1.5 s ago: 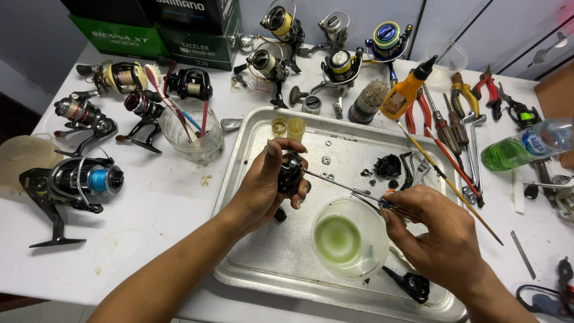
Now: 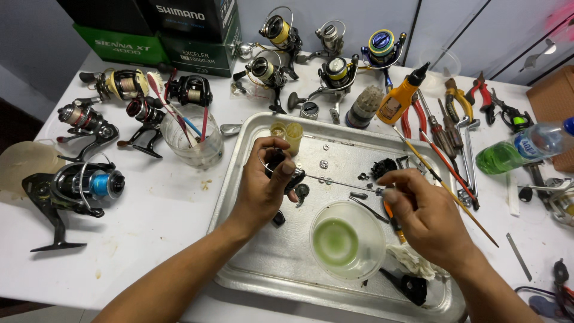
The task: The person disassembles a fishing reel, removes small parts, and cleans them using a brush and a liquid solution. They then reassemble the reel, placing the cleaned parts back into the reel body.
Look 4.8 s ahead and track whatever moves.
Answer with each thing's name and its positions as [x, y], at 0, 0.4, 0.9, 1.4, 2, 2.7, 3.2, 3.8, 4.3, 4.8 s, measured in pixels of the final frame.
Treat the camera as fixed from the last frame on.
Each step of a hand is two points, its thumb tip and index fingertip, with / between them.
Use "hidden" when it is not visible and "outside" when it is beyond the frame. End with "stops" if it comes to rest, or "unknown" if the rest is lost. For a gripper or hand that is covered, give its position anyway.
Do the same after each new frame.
black reel rotor with wire bail: [280, 170] [280, 168] [279, 167] [282, 169] [283, 171] [287, 175] [286, 177] [290, 184] [293, 187] [295, 190]
long screwdriver with blue and amber handle: [375, 190] [374, 191] [376, 194] [376, 198] [377, 203] [377, 202] [371, 210] [376, 222] [378, 234] [377, 233]
left hand: [290, 163]/[287, 150] [291, 163]/[285, 147] [295, 164]/[283, 145] [298, 170]/[288, 149] [299, 166]/[293, 153] [305, 171]/[295, 155] [306, 186]/[293, 155] [313, 186]/[302, 164] [319, 191]/[305, 169] [322, 194]/[308, 169]
right hand: [388, 193]/[380, 185] [374, 206]/[381, 184] [382, 201]/[390, 190] [383, 195]/[373, 192] [370, 212]/[369, 188] [371, 202]/[366, 197] [367, 208]/[356, 202] [361, 233]/[361, 214] [355, 244]/[358, 216] [363, 232]/[355, 223]

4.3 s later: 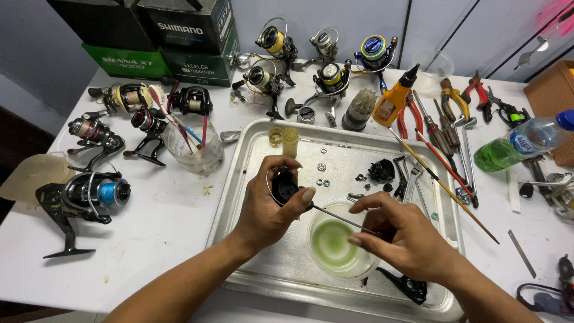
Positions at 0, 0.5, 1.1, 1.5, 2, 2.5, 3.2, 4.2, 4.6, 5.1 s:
black reel rotor with wire bail: [286, 188] [288, 191] [290, 195] [292, 197] [280, 178] stops
long screwdriver with blue and amber handle: [371, 232] [370, 231] [368, 234] [365, 245] [385, 198] [366, 210] [369, 214] [371, 210] stops
left hand: [311, 191]/[298, 171] [314, 195]/[300, 171] [319, 203]/[303, 176] [321, 210]/[307, 177] [300, 177]/[291, 163] [292, 168]/[288, 160] [293, 170]/[288, 160] [294, 171]/[288, 161] [297, 176]/[291, 163] [300, 177]/[291, 162]
right hand: [349, 243]/[351, 215] [357, 230]/[349, 222] [351, 237]/[354, 234] [351, 240]/[347, 244] [369, 212]/[362, 171] [360, 219]/[345, 192] [362, 226]/[357, 211] [367, 220]/[358, 198] [369, 220]/[372, 211] [367, 214]/[364, 206]

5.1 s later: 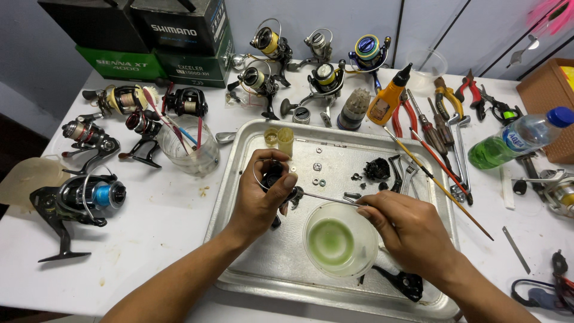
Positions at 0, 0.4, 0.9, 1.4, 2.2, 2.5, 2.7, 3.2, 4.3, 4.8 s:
black reel rotor with wire bail: [275, 179] [276, 178] [275, 179] [275, 182] [280, 185] [281, 185] [280, 182] [271, 177] [275, 176] [317, 208]
long screwdriver with blue and amber handle: [368, 208] [368, 207] [368, 211] [367, 218] [371, 215] [373, 215] [379, 202] [404, 217] [411, 226] [411, 226]
left hand: [294, 176]/[286, 162] [296, 177]/[287, 163] [293, 176]/[286, 163] [298, 183]/[287, 164] [306, 189]/[293, 168] [306, 190]/[295, 168] [301, 184]/[289, 163] [286, 171]/[280, 156] [286, 170]/[282, 156] [334, 232]/[348, 188]
right hand: [362, 212]/[359, 205] [363, 211]/[361, 211] [354, 218]/[356, 205] [355, 229]/[337, 206] [360, 221]/[339, 205] [356, 223]/[334, 205] [368, 211]/[355, 199] [400, 218]/[405, 212] [553, 173]/[553, 175] outside

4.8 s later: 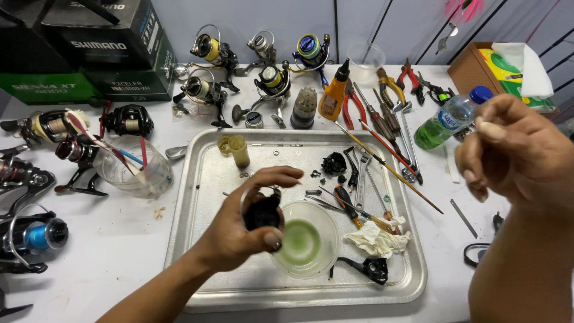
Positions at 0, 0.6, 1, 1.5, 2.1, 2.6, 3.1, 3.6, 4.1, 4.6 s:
black reel rotor with wire bail: [263, 214] [259, 229] [247, 228] [236, 218] [249, 229] [258, 213] [253, 185] [265, 196] [271, 182] [274, 176]
tiny thin cleaning pick: hidden hidden hidden hidden [293, 200] [296, 205] [309, 192] [320, 181] [308, 166] [309, 175]
left hand: [279, 235]/[294, 188] [272, 258]/[305, 207] [242, 249]/[292, 202] [212, 223]/[280, 183] [228, 229]/[292, 198] [265, 229]/[282, 188] [273, 203]/[261, 162] [295, 216]/[274, 176] [287, 190]/[271, 165] [293, 181]/[260, 185]
right hand: [489, 129]/[485, 124] [401, 119]/[396, 117] [325, 183]/[325, 161] [309, 215]/[305, 220] [329, 207]/[320, 222] [323, 198]/[304, 208] [326, 185]/[311, 166] [336, 180]/[329, 165] [312, 164]/[314, 168] [318, 154]/[317, 156]

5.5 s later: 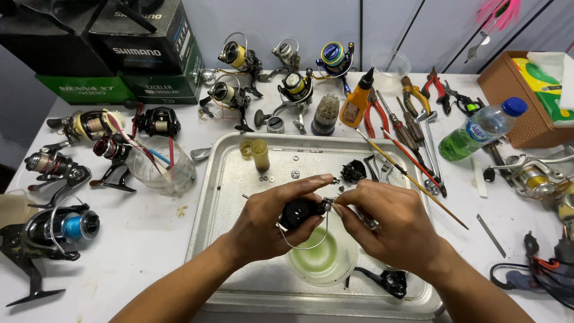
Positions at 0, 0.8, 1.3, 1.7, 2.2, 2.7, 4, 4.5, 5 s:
black reel rotor with wire bail: [300, 214] [278, 231] [275, 237] [275, 237] [277, 233] [275, 229] [278, 225] [277, 219] [276, 205]
tiny thin cleaning pick: [331, 202] [323, 227] [319, 233] [318, 237] [317, 234] [315, 230] hidden hidden hidden
left hand: [320, 217]/[318, 184] [286, 221]/[296, 208] [300, 232]/[284, 223] [296, 227]/[279, 229] [292, 218]/[274, 227] [289, 211]/[268, 224] [296, 208]/[272, 218] [296, 203]/[272, 210] [286, 192]/[276, 177]
right hand: [337, 209]/[340, 207] [353, 242]/[332, 221] [342, 249]/[323, 230] [339, 257]/[322, 236] [337, 254]/[323, 235] [339, 252]/[319, 230] [319, 241]/[316, 237] [319, 236]/[319, 239] [354, 237]/[339, 225]

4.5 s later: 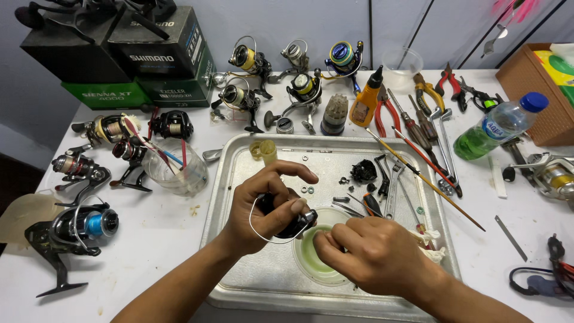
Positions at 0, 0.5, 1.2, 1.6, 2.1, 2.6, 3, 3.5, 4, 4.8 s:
black reel rotor with wire bail: [283, 218] [282, 205] [292, 220] [281, 198] [278, 193] [276, 192] [277, 192] [275, 190] [273, 189] [268, 185]
tiny thin cleaning pick: hidden hidden [326, 188] [317, 192] [308, 196] [304, 200] [299, 200] hidden hidden hidden
left hand: [301, 203]/[279, 210] [292, 192]/[283, 177] [317, 205]/[317, 211] [298, 177]/[301, 181] [291, 166]/[289, 171] [296, 168]/[282, 174] [291, 166]/[280, 171] [287, 162]/[279, 166] [285, 159]/[278, 163] [278, 152]/[271, 156]
right hand: [326, 236]/[326, 238] [360, 236]/[345, 225] [338, 196]/[330, 187] [326, 202]/[322, 193] [317, 205]/[315, 194] [313, 209]/[312, 202] [307, 210]/[304, 201] [310, 208]/[303, 204] [317, 219]/[308, 219] [345, 207]/[342, 196]

